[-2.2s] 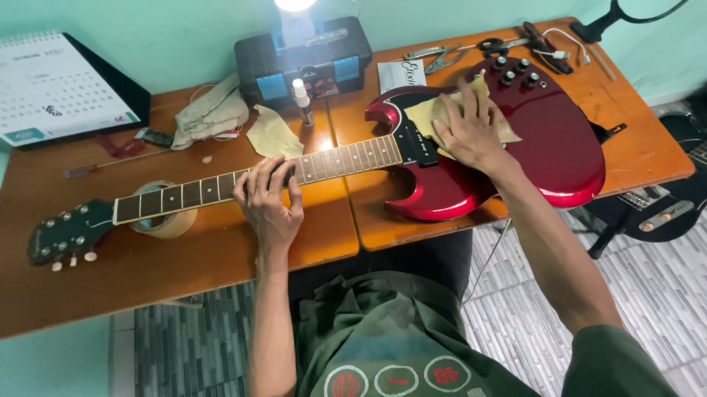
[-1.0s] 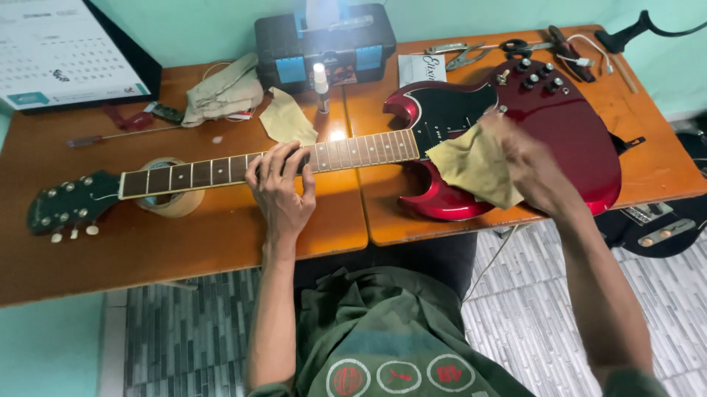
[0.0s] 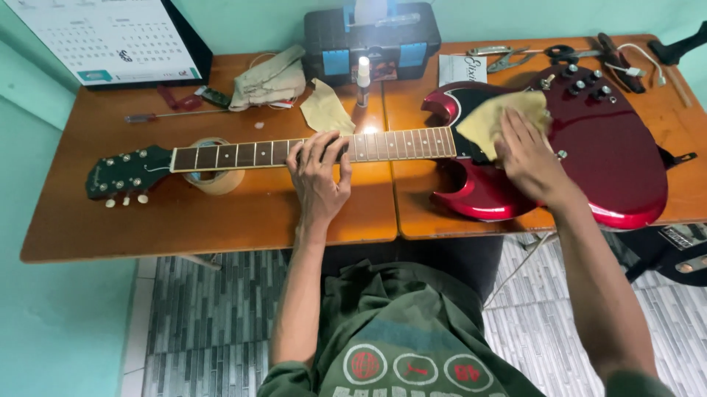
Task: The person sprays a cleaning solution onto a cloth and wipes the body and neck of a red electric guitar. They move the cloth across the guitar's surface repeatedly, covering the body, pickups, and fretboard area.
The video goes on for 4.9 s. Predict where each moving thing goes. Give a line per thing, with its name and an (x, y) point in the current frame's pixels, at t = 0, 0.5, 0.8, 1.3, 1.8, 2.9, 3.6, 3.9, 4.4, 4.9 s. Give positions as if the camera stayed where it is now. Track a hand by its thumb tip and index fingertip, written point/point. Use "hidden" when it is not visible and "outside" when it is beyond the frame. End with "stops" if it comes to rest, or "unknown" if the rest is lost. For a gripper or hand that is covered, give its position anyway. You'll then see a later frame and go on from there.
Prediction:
yellow polishing cloth: (503, 119) (495, 109) (512, 164) (476, 128) (464, 121) (479, 93) (439, 109) (464, 111) (454, 104) (482, 99)
right hand: (495, 143)/(503, 113) (483, 104)/(491, 84) (518, 158)/(510, 149) (449, 105)/(462, 84) (441, 114)/(440, 80) (492, 86)/(496, 52) (474, 120)/(427, 107) (477, 140)/(452, 117) (464, 146)/(440, 128) (466, 114)/(459, 88)

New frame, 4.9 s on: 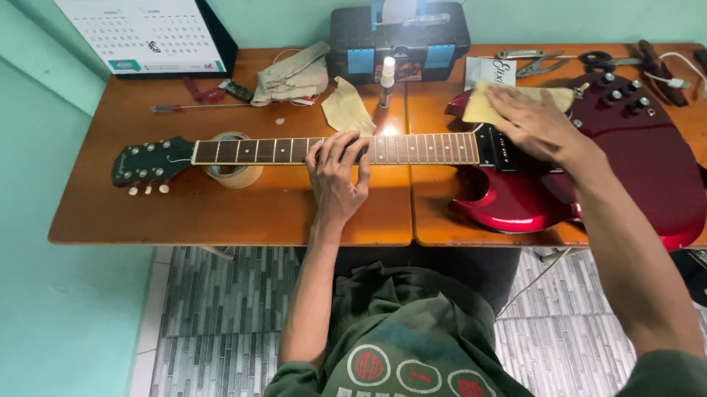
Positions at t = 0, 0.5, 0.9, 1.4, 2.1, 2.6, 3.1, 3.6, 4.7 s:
yellow polishing cloth: (510, 105) (477, 107) (496, 145) (473, 122) (465, 118) (531, 108) (512, 106) (524, 106) (486, 122)
right hand: (493, 120)/(487, 92) (473, 129)/(462, 111) (492, 119)/(496, 97) (459, 102)/(471, 87) (452, 92)/(459, 93) (505, 101)/(531, 115) (514, 94)/(522, 104) (531, 86)/(537, 113) (466, 142)/(476, 130)

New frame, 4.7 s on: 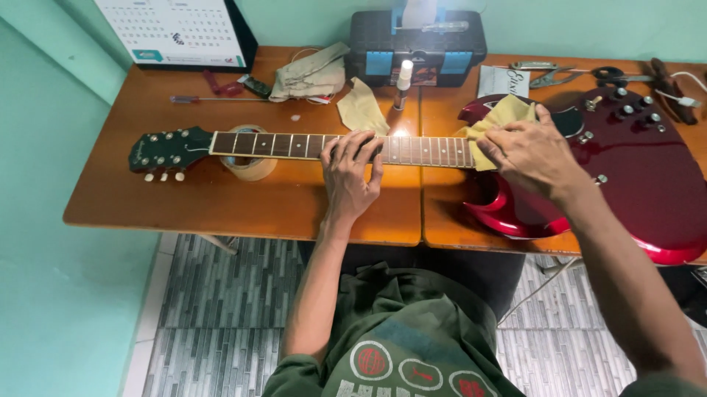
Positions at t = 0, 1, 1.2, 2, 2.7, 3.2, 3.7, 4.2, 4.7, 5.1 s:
yellow polishing cloth: (499, 127) (502, 120) (503, 130) (506, 127) (486, 118) (504, 143) (497, 114) (565, 119) (556, 117) (529, 117)
right hand: (479, 145)/(489, 135) (472, 144)/(473, 132) (470, 163)/(477, 139) (469, 163)/(493, 137) (474, 140)/(465, 136) (490, 171)/(491, 142) (478, 122)/(478, 98) (531, 136)/(547, 150) (524, 127)/(539, 118) (527, 148)/(512, 117)

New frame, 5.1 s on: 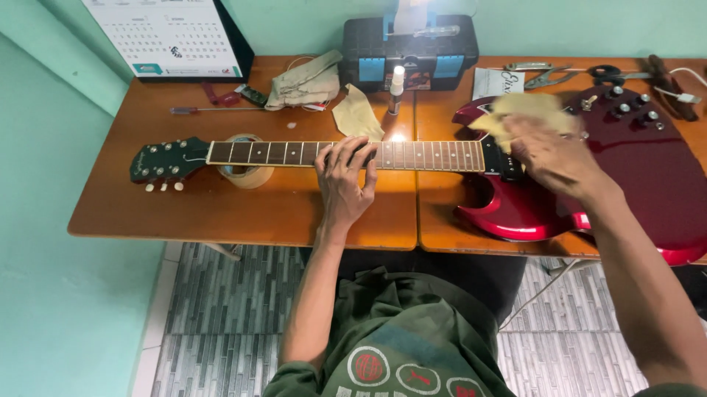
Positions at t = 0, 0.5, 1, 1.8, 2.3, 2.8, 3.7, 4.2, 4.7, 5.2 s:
yellow polishing cloth: (521, 119) (479, 117) (558, 111) (550, 115) (532, 115) (493, 112) (596, 203) (534, 207) (680, 155) (683, 166)
right hand: (519, 150)/(506, 119) (467, 126)/(462, 104) (522, 128)/(541, 109) (516, 129)/(526, 102) (513, 127)/(520, 105) (481, 147)/(473, 120) (571, 241)/(591, 205) (528, 272)/(537, 219) (667, 159)/(664, 142) (683, 170)/(677, 162)

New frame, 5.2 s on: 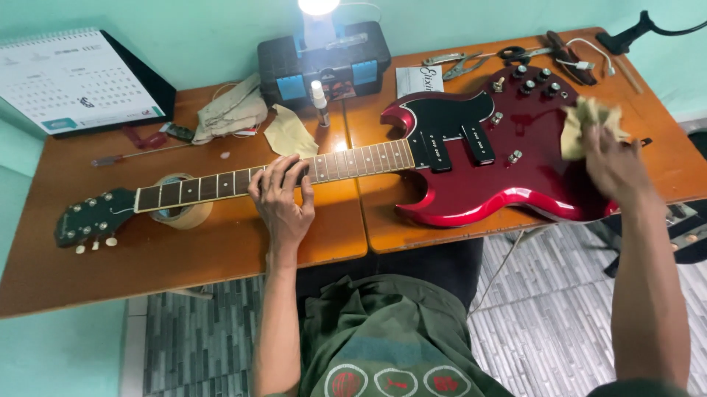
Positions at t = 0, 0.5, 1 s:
yellow polishing cloth: (589, 126) (571, 180) (509, 110)
right hand: (588, 130)/(585, 123) (567, 220)/(571, 182) (524, 118)/(507, 109)

